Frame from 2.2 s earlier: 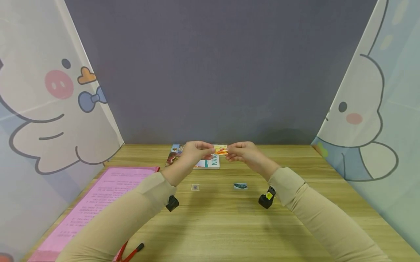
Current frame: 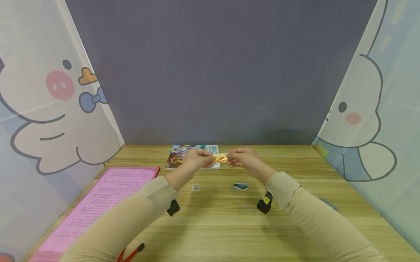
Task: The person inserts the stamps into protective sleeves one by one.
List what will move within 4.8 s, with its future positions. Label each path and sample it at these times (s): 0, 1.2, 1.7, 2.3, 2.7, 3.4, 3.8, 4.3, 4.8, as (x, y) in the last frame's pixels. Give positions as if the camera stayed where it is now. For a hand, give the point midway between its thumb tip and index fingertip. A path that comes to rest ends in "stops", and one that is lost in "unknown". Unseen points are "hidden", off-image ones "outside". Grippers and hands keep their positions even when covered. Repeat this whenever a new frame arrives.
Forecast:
orange and yellow stamp: (221, 158) (218, 176) (216, 184) stops
clear plastic stamp sleeve: (220, 158) (218, 176) (216, 184) stops
left hand: (214, 160) (211, 178) (210, 185) (209, 191) (208, 190) (209, 188) (224, 192) (243, 204) (248, 215)
right hand: (226, 157) (224, 177) (222, 185) (222, 189) (222, 189) (226, 181) (235, 180) (243, 185) (242, 190)

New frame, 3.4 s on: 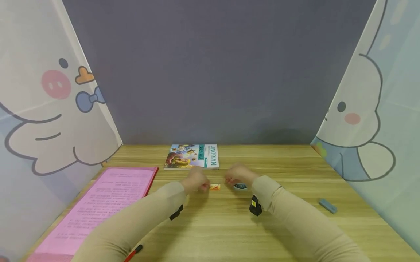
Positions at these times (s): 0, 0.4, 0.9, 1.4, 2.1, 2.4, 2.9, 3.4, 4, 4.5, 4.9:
clear plastic stamp sleeve: (244, 208) (244, 208) (244, 208) (244, 208) (247, 211) (247, 210) (246, 209) (241, 203) (237, 204) stops
left hand: (208, 188) (223, 192) (242, 204) (246, 215) (246, 218) (247, 218) (245, 217) (242, 213) (236, 213) (235, 213) (233, 212)
right hand: (225, 181) (234, 180) (242, 186) (241, 190) stops

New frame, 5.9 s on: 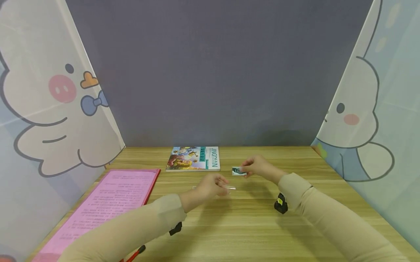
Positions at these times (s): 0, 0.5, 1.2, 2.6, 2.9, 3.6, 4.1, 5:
teal and white stamp: (239, 171) (237, 162) (235, 152) (231, 154) (230, 155) (229, 159) (228, 157) (224, 157)
clear plastic stamp sleeve: (229, 187) (227, 173) (221, 153) stops
left hand: (229, 191) (226, 175) (219, 160) stops
right hand: (240, 172) (239, 163) (237, 153) (233, 155) (232, 156) (231, 159) (230, 157) (227, 156)

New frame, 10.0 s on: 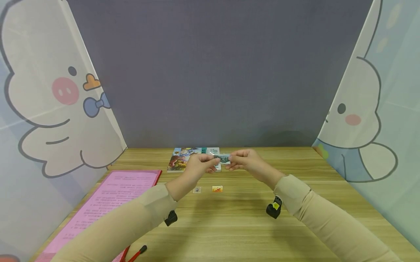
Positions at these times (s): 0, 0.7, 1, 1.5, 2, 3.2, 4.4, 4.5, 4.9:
teal and white stamp: (222, 159) (223, 158) (224, 158) (224, 158) (223, 158) (223, 158) (231, 160) (233, 161) (236, 167)
clear plastic stamp sleeve: (220, 159) (222, 158) (223, 158) (222, 158) (223, 158) (223, 158) (231, 160) (233, 161) (236, 167)
left hand: (219, 162) (218, 162) (215, 161) (215, 160) (216, 160) (215, 161) (224, 161) (226, 163) (229, 171)
right hand: (227, 161) (229, 160) (230, 160) (229, 160) (229, 160) (230, 160) (239, 161) (241, 163) (244, 168)

